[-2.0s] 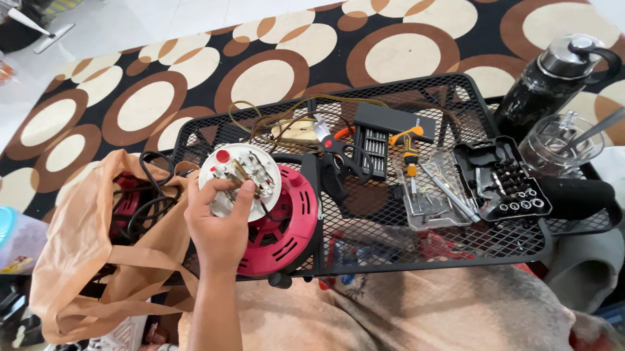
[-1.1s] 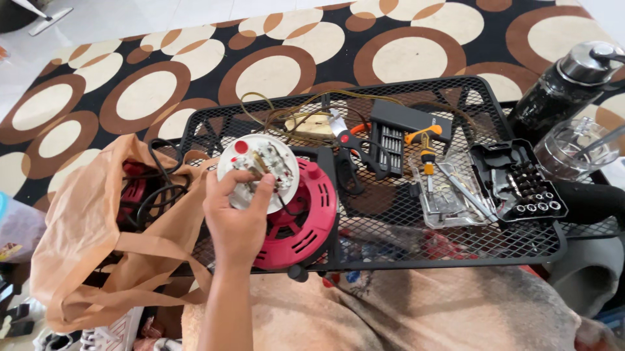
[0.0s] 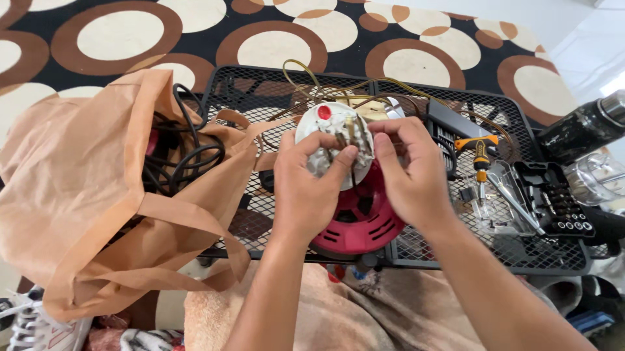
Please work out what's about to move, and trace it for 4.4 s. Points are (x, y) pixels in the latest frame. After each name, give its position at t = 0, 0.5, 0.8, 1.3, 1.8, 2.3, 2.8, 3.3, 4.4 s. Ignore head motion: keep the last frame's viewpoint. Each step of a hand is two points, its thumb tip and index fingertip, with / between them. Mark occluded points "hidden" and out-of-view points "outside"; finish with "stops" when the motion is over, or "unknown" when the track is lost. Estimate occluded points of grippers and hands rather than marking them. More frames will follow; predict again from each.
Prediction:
left hand: (352, 151)/(339, 150) (367, 149)/(348, 146) (353, 146)/(335, 148) (353, 148)/(343, 146) (359, 155)/(352, 143) (354, 147)/(347, 149) (357, 152)/(348, 152) (360, 155)/(348, 153) (351, 150)/(342, 152)
right hand: (378, 140)/(372, 132) (369, 151)/(369, 135) (357, 147)/(362, 142) (364, 142)/(368, 143) (367, 141)/(367, 140) (364, 143)/(368, 142) (362, 145)/(367, 141) (362, 143)/(368, 141) (358, 165)/(358, 147)

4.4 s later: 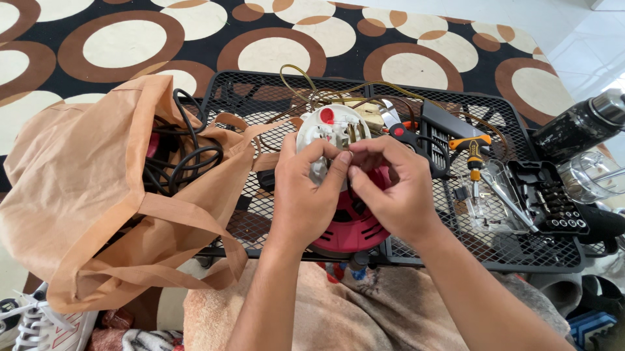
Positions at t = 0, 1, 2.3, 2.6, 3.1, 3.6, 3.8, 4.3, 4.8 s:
left hand: (347, 155)/(340, 157) (331, 149)/(338, 142) (341, 153)/(328, 115) (346, 151)/(324, 109) (342, 152)/(328, 115) (336, 147)/(323, 134) stops
right hand: (355, 170)/(355, 153) (353, 164)/(354, 141) (352, 161)/(353, 146) (353, 158)/(353, 144) (350, 161)/(351, 150) (345, 168)/(345, 157) (358, 154)/(360, 145) (350, 149)/(363, 139) (353, 148)/(362, 144)

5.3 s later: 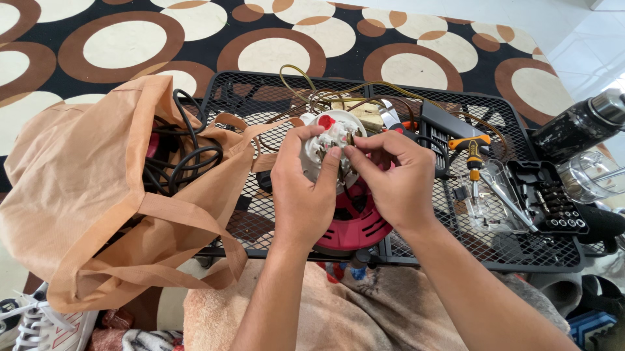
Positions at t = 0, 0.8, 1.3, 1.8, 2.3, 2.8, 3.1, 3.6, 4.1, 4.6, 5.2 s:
round white socket plate with red button: (333, 149) (335, 151) (333, 152) (330, 155) (304, 159) (301, 159) (308, 158) (309, 159) (290, 150) (303, 150) (311, 147)
left hand: (335, 148)/(321, 132) (339, 152)/(326, 136) (337, 153)/(325, 138) (339, 153)/(321, 143) (307, 159)/(293, 148) (305, 158)/(290, 145) (316, 158)/(299, 144) (321, 162)/(300, 148) (295, 150)/(261, 122) (308, 152)/(277, 119) (330, 139)/(303, 134)
right hand: (350, 151)/(355, 142) (349, 151)/(356, 143) (347, 153)/(352, 144) (351, 150)/(354, 145) (321, 157)/(319, 135) (317, 157)/(311, 137) (325, 152)/(326, 132) (328, 154)/(323, 136) (319, 151)/(320, 118) (321, 157)/(336, 109) (329, 153)/(344, 111)

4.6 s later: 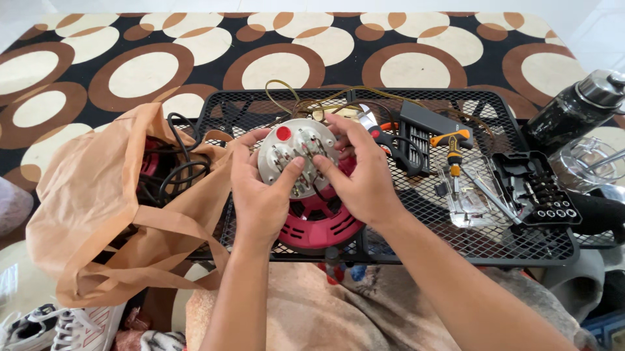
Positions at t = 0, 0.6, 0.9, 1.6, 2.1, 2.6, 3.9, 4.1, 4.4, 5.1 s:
round white socket plate with red button: (298, 158) (305, 155) (293, 162) (289, 158) (318, 157) (323, 155) (323, 185) (320, 183) (316, 183) (307, 181)
left hand: (302, 160)/(271, 131) (320, 146)/(297, 143) (305, 153)/(281, 149) (305, 164)/(276, 142) (334, 160)/(304, 146) (341, 153)/(309, 139) (308, 175)/(307, 177) (327, 186)/(298, 160) (322, 184)/(294, 160) (309, 178)/(286, 158)
right hand: (316, 163)/(326, 117) (324, 160)/(335, 118) (313, 166)/(324, 124) (362, 171)/(360, 155) (356, 170)/(356, 164) (357, 161)/(362, 155) (362, 169)/(357, 170) (358, 170)/(354, 171) (351, 174)/(351, 171) (504, 215)/(504, 200)

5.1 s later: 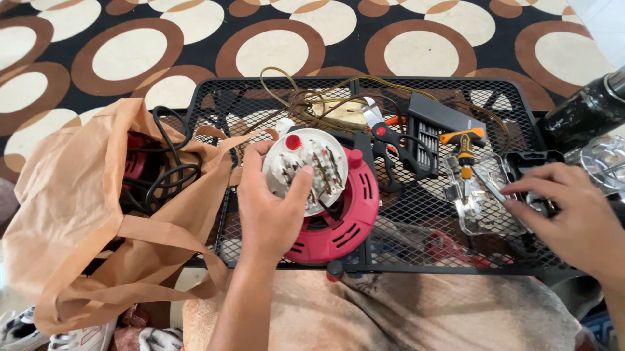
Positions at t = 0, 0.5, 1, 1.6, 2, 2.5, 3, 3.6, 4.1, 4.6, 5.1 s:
round white socket plate with red button: (306, 172) (305, 170) (324, 164) (338, 160) (311, 163) (292, 145) (321, 136) (333, 138) (325, 146) (324, 142) (329, 142)
small thin metal contact strip: hidden hidden hidden hidden (508, 156) (460, 93) (348, 133) (360, 135) (345, 142) stops
left hand: (307, 169)/(282, 147) (301, 163)/(284, 147) (326, 155)/(308, 143) (341, 154)/(325, 143) (305, 151)/(293, 140) (286, 131)/(272, 123) (316, 125)/(309, 115) (325, 127)/(314, 97) (295, 150)/(302, 104) (304, 141)/(301, 106) (322, 160)/(316, 126)
right hand: (510, 206)/(511, 189) (481, 195)/(481, 186) (496, 194)/(501, 184) (522, 169)/(521, 170) (523, 151)/(521, 151) (456, 101)/(456, 86) (362, 123)/(359, 117) (365, 132)/(364, 123) (352, 143)/(350, 135) (356, 142)/(352, 130) (354, 142)/(353, 135)

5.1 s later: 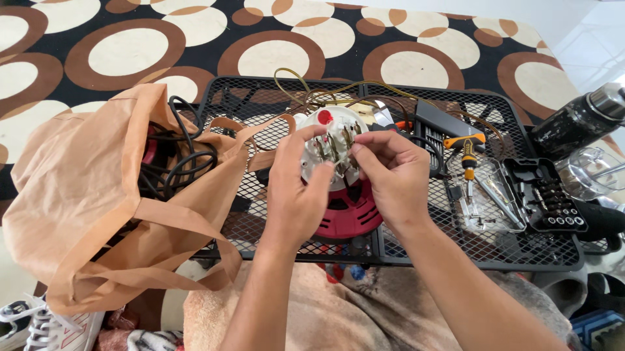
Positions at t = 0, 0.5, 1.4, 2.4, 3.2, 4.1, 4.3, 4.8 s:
round white socket plate with red button: (332, 147) (330, 150) (329, 148) (323, 150) (311, 149) (326, 148) stops
small thin metal contact strip: (351, 148) (351, 150) (329, 148) (325, 152) (312, 151) (327, 149) (330, 149) (324, 150)
left hand: (326, 163)/(322, 130) (325, 169)/(316, 132) (310, 161)/(323, 128) (315, 161)/(312, 137) (301, 160)/(294, 123) (316, 159)/(312, 127) stops
right hand: (355, 149)/(355, 142) (357, 148)/(358, 139) (337, 153)/(333, 143) (364, 164)/(366, 149) (491, 200)/(493, 194) (471, 215)/(471, 204) (471, 220)/(469, 207) (491, 199)/(496, 192)

